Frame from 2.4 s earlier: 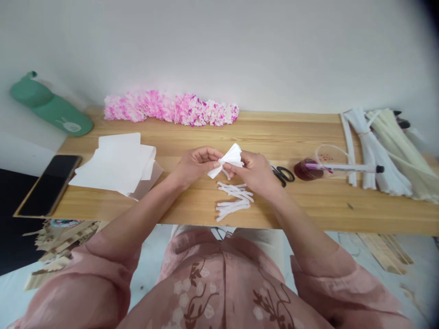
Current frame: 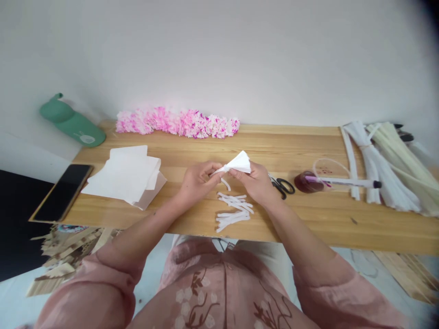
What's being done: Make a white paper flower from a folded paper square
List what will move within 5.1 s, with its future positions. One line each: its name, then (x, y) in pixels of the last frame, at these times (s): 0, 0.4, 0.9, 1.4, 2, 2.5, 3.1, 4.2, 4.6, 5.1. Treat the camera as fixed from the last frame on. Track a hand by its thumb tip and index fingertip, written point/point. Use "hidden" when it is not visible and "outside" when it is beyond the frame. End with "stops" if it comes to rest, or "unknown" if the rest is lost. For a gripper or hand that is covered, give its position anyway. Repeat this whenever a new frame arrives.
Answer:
pleated white paper tied with a pipe cleaner: (230, 165) (230, 165) (230, 165) (242, 155) (250, 152) (250, 151) (273, 186) (248, 179) (263, 173) (264, 173)
pile of short white pipe cleaners: (234, 211) (234, 211) (234, 211) (234, 211) (234, 211) (238, 206) (237, 203) (229, 200) stops
left hand: (225, 173)/(225, 172) (224, 173)/(223, 169) (222, 172)/(223, 168) (217, 166)/(219, 167) (230, 181)/(235, 184) (231, 210)/(244, 195) (234, 212)/(240, 191) (202, 183)/(213, 169) (225, 189)/(230, 189) (226, 189)/(227, 191)
right hand: (229, 171)/(228, 172) (229, 169)/(228, 171) (230, 170)/(229, 171) (242, 158)/(241, 161) (250, 154)/(248, 157) (251, 153)/(248, 155) (272, 187)/(268, 190) (249, 181)/(246, 184) (264, 175)/(260, 178) (265, 175)/(261, 179)

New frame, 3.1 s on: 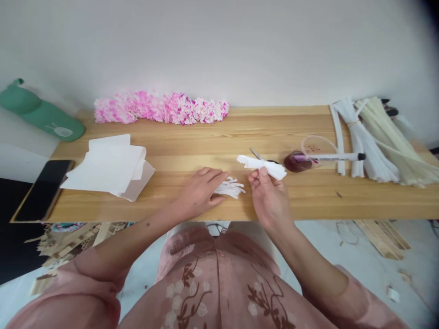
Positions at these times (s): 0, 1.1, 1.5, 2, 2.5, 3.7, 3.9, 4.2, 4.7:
pleated white paper tied with a pipe cleaner: (261, 166) (237, 161) (251, 153) (252, 153) (255, 154) (248, 152) (239, 150) (228, 142) (218, 140)
pile of short white pipe cleaners: (228, 187) (219, 184) (220, 185) (219, 184) (219, 185) (223, 186) (219, 186) stops
left hand: (225, 196)/(231, 175) (190, 168)/(201, 154) (215, 173)/(221, 174) (216, 174)/(217, 176) (213, 173)/(212, 178) (223, 194)/(229, 182) (214, 169)/(214, 164) (228, 148)/(229, 139) (220, 138)/(220, 144)
right hand: (260, 166)/(257, 171) (237, 162)/(235, 167) (252, 155)/(249, 159) (253, 155)/(250, 160) (257, 156)/(253, 162) (248, 153)/(245, 161) (240, 151)/(238, 156) (229, 146)/(227, 150) (219, 145)/(220, 152)

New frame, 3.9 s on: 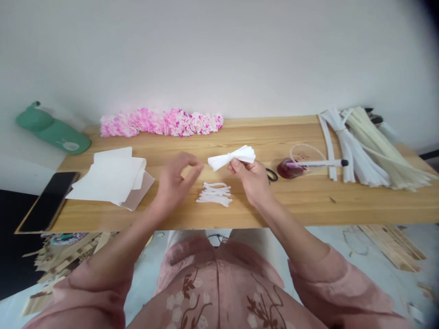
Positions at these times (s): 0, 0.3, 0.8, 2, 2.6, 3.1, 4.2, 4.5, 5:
pleated white paper tied with a pipe cleaner: (231, 158) (221, 151) (212, 149) (212, 153) (210, 150) (210, 153) (207, 150) (211, 154) (218, 153)
left hand: (209, 176)/(209, 172) (221, 156)/(221, 148) (213, 147)/(214, 152) (218, 149)/(214, 156) (215, 148)/(212, 155) (215, 149)/(213, 156) (213, 146)/(210, 154) (217, 149)/(214, 157) (219, 154)/(217, 159)
right hand: (232, 158)/(231, 163) (222, 155)/(221, 158) (213, 154)/(215, 160) (220, 156)/(220, 162) (223, 152)/(221, 155) (219, 158)/(217, 153) (225, 152)/(221, 142) (220, 158)/(216, 155) (219, 157)/(223, 162)

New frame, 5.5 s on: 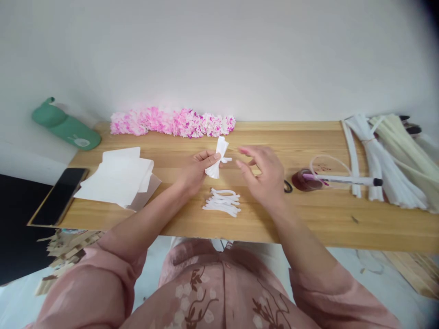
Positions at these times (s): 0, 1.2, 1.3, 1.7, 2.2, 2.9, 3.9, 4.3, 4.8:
pleated white paper tied with a pipe cleaner: (218, 157) (239, 160) (240, 159) (234, 153) (239, 155) (232, 158) (228, 162) (231, 158) (225, 157)
left hand: (223, 154)/(219, 161) (214, 148)/(224, 151) (228, 161)/(227, 156) (228, 163)/(225, 164) (239, 177)/(229, 154) (229, 160)/(223, 158) (228, 163)/(226, 164) (225, 156)/(223, 157) (219, 153)/(218, 159)
right hand: (237, 162)/(235, 152) (237, 163)/(241, 166) (237, 162)/(240, 166) (232, 161)/(231, 160) (240, 154)/(239, 157) (233, 161)/(237, 157) (229, 164)/(230, 164) (233, 160)/(234, 160) (229, 168)/(233, 148)

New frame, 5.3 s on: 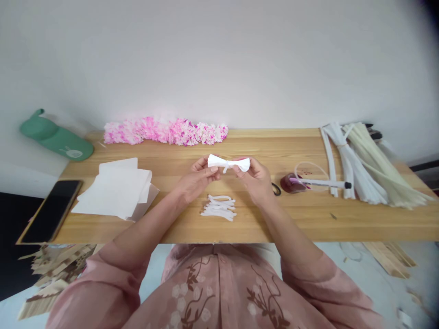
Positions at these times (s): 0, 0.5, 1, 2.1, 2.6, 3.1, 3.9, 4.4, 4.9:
pleated white paper tied with a pipe cleaner: (228, 164) (222, 168) (219, 164) (223, 168) (224, 172) (228, 170) (228, 175) (221, 165) (223, 172)
left hand: (220, 168)/(219, 158) (225, 173)/(222, 170) (220, 166)/(220, 168) (224, 168)/(224, 174) (229, 174)/(226, 179) (224, 172)/(226, 181) (228, 180)/(222, 186) (218, 169)/(215, 176) (224, 176)/(219, 182)
right hand: (233, 166)/(233, 162) (226, 171)/(227, 167) (224, 176)/(224, 156) (226, 178)/(225, 159) (229, 170)/(223, 167) (231, 168)/(225, 167) (226, 172)/(232, 180) (228, 161)/(230, 170) (225, 172)/(232, 179)

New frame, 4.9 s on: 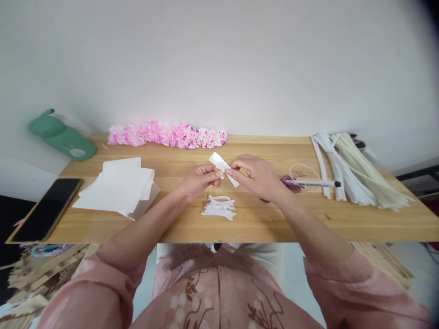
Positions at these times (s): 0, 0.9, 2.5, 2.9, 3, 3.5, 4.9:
pleated white paper tied with a pipe cleaner: (224, 170) (227, 174) (224, 168) (224, 169) (223, 169) (228, 164) (217, 160)
right hand: (226, 170)/(232, 177) (230, 176)/(229, 173) (225, 165)/(228, 174) (224, 166)/(229, 175) (224, 165)/(229, 175) (228, 161)/(228, 169) (228, 165)/(225, 160)

